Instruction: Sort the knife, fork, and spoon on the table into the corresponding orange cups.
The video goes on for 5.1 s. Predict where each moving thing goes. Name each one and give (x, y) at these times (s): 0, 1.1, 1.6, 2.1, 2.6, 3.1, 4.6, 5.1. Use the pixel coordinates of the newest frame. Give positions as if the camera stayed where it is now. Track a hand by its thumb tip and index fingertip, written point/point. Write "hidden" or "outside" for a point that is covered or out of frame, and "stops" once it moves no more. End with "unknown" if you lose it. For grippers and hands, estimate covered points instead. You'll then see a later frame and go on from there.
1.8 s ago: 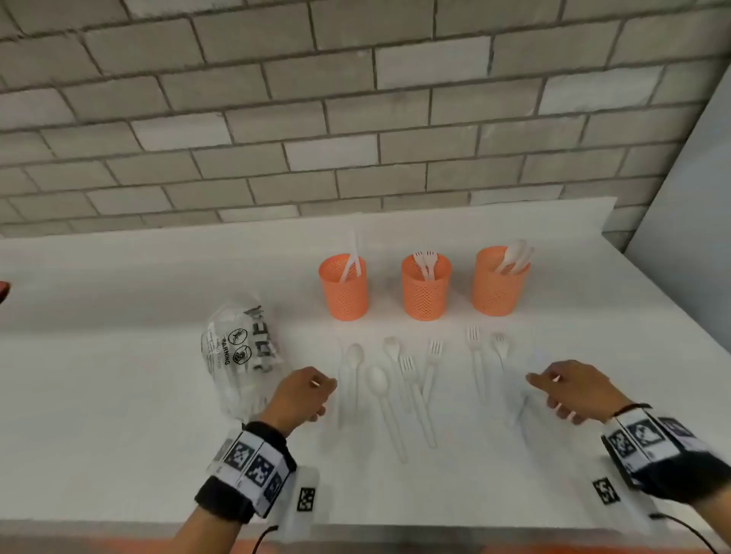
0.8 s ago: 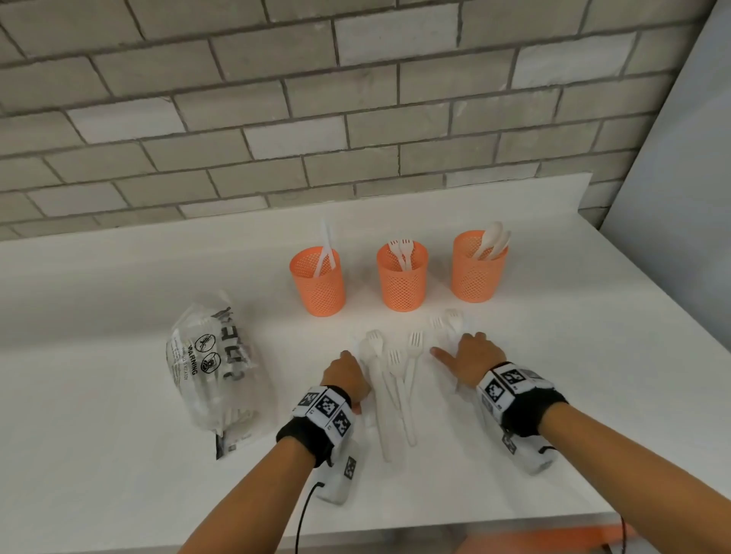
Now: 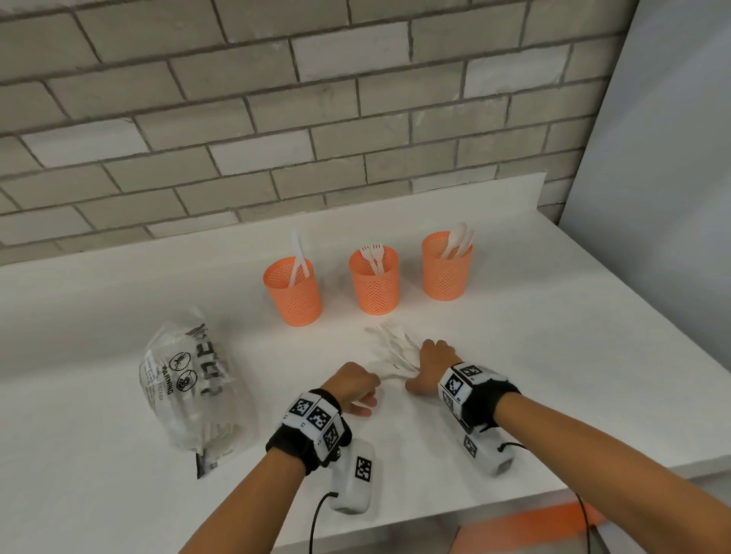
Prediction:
bunch of white plastic cutlery: (395, 352) (382, 367) (408, 274) (399, 284) (406, 288) (402, 306) (416, 316) (421, 310)
white plastic knives: hidden hidden hidden hidden hidden (358, 276) (334, 297) (376, 296)
left hand: (377, 382)/(377, 386) (362, 331)/(371, 345) (370, 336)/(392, 349) (379, 324)/(404, 329) (386, 321)/(404, 316) (368, 282)/(370, 284) (333, 283)/(338, 281) (409, 292)/(405, 301)
right hand: (405, 383)/(427, 350) (406, 373)/(407, 356) (389, 286)/(387, 287) (366, 311)/(376, 296) (372, 310)/(375, 310) (376, 325)/(366, 327) (398, 334)/(391, 330) (399, 325)/(413, 324)

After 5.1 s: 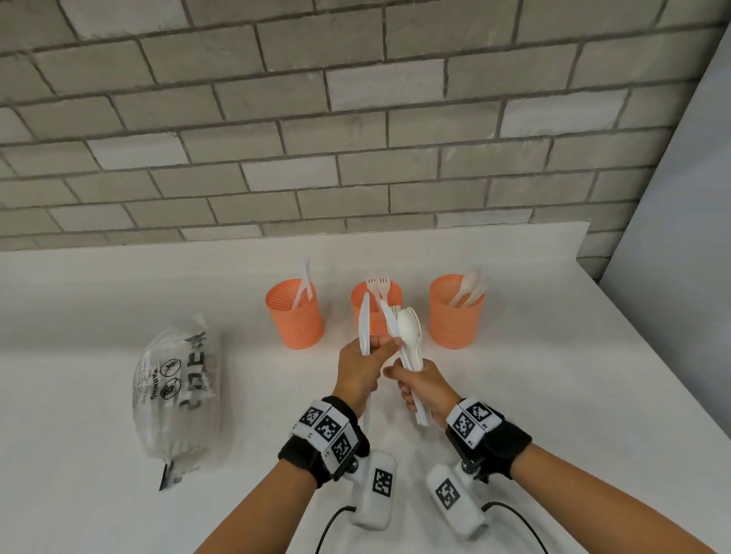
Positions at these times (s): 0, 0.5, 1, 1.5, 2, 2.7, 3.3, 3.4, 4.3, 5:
bunch of white plastic cutlery: (411, 360) (400, 354) (393, 356) (404, 353) (384, 356) (381, 366) (396, 367) (396, 366) (402, 369) (394, 366)
white plastic knives: (365, 337) (338, 322) (252, 241) (295, 273) (301, 281) stops
white plastic forks: hidden hidden hidden hidden hidden (355, 328) (323, 328) (319, 334) (312, 321) (353, 349)
left hand: (399, 339)/(393, 348) (347, 317)/(351, 321) (260, 220)/(269, 246) (301, 259)/(298, 274) (346, 313)/(350, 313) (353, 328)/(361, 330) (312, 306)/(322, 304) (325, 312)/(333, 310) (322, 312)/(327, 309) (365, 339)/(369, 350)
right hand: (385, 371)/(398, 374) (379, 343)/(378, 360) (371, 344)/(359, 349) (382, 344)/(368, 346) (364, 344)/(347, 346) (360, 348)/(350, 359) (377, 353)/(364, 347) (377, 350)/(363, 346) (379, 353)/(365, 357) (373, 346)/(363, 359)

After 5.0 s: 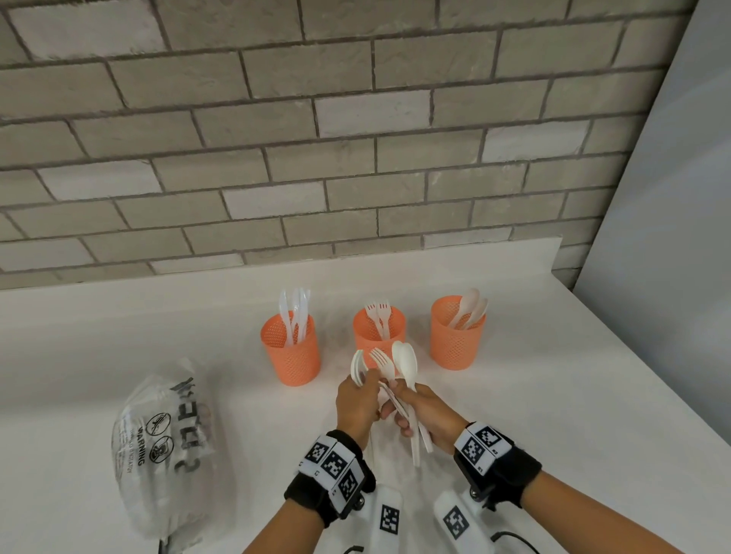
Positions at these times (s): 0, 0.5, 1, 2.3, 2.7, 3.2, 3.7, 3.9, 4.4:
bunch of white plastic cutlery: (411, 397) (413, 395) (419, 395) (475, 325) (479, 282) (477, 269) (469, 296) (469, 309) (469, 309)
white plastic forks: (365, 383) (350, 392) (332, 405) (372, 329) (368, 283) (375, 308) (375, 306) (379, 306) (384, 311)
left hand: (377, 371)/(383, 382) (346, 381)/(359, 385) (337, 378)/(338, 378) (384, 296)/(387, 297) (375, 254)/(382, 260) (379, 287)/(388, 291) (381, 291)/(383, 289) (390, 294)/(379, 286) (380, 294)/(367, 285)
right hand: (387, 379)/(378, 393) (390, 381)/(374, 391) (398, 376)/(380, 389) (463, 305)/(456, 302) (477, 265)/(468, 268) (476, 256)/(471, 253) (467, 289)/(457, 283) (469, 299)/(458, 279) (457, 298)/(468, 264)

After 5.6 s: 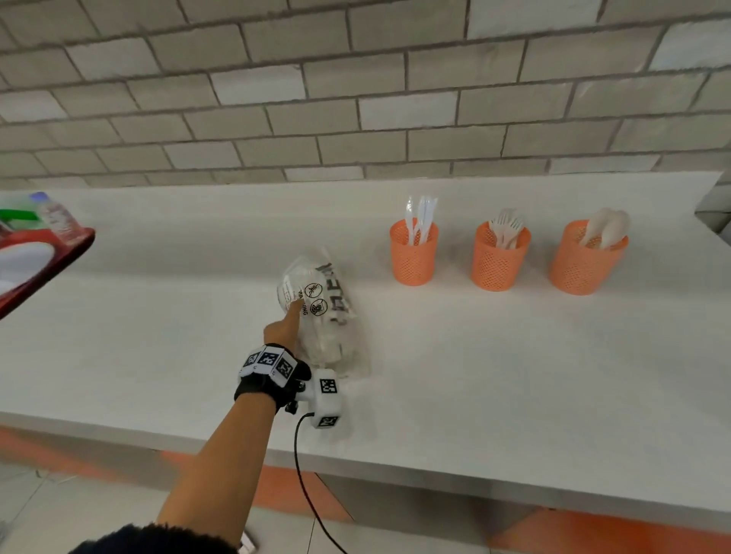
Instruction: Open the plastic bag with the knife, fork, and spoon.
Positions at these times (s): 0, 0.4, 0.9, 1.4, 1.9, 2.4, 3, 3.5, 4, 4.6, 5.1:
clear plastic zip bag: hidden hidden hidden hidden hidden hidden hidden hidden hidden (621, 328) (583, 306)

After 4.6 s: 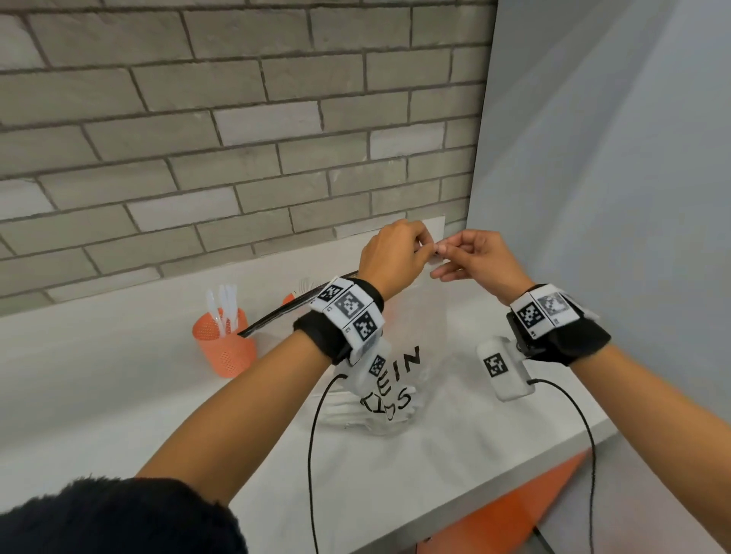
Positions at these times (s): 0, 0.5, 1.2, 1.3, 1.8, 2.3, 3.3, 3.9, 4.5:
clear plastic zip bag: (388, 360) (363, 350) (369, 357) (371, 361) (374, 386) (375, 400) stops
handful of white plastic spoons and forks: (368, 411) (354, 409) (357, 419) (358, 419) hidden hidden hidden hidden (371, 394)
left hand: (433, 240)/(428, 243) (268, 293)/(268, 299) (335, 253)/(326, 255) (362, 284)/(328, 265) (319, 358)/(322, 365) (350, 387)/(343, 394) (350, 392)/(340, 408) (300, 368)/(318, 375) (340, 386)/(332, 380)
right hand: (437, 247)/(437, 252) (448, 242)/(451, 245) (411, 293)/(420, 304) (416, 282)/(416, 299) (406, 330)/(412, 335) (436, 347)/(432, 351) (418, 343)/(422, 353) (407, 354)/(407, 367) (414, 389)/(408, 385)

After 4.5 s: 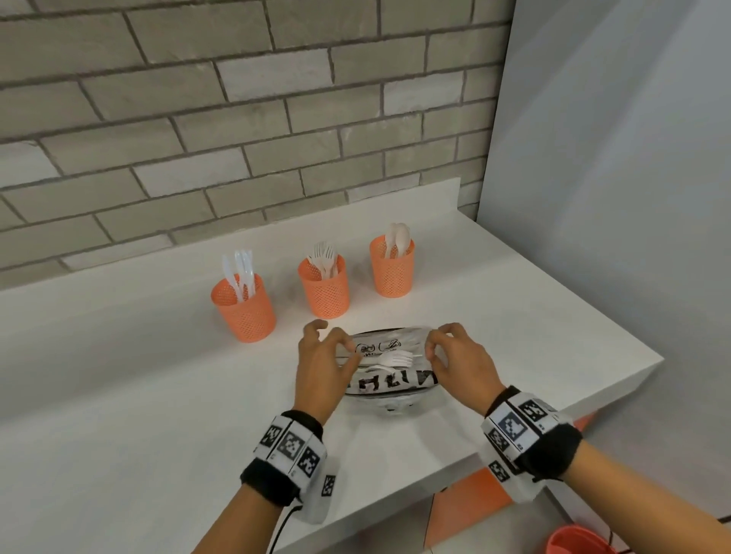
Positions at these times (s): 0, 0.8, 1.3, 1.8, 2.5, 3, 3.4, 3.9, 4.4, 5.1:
clear plastic zip bag: (389, 368) (376, 375) (391, 377) (394, 392) (389, 358) (399, 354) (385, 363) (369, 367) (366, 368) (352, 373)
handful of white plastic spoons and forks: (391, 361) (373, 374) (390, 371) (397, 384) (374, 352) (374, 352) (374, 352) (345, 369) (350, 376) (343, 357)
left hand: (359, 354)/(351, 348) (321, 410)/(332, 361) (403, 430)/(367, 451) (384, 335)/(391, 344) (329, 385)/(349, 362) (340, 358)/(352, 335) (330, 363)/(344, 328) (326, 371)/(331, 326) (321, 375)/(321, 340) (301, 370)/(310, 343)
right hand: (434, 355)/(427, 352) (436, 355)/(409, 328) (403, 389)/(425, 333) (402, 425)/(412, 427) (430, 347)/(423, 331) (465, 336)/(443, 297) (443, 390)/(423, 378) (394, 377)/(376, 343) (376, 380)/(378, 345) (364, 377)/(366, 355)

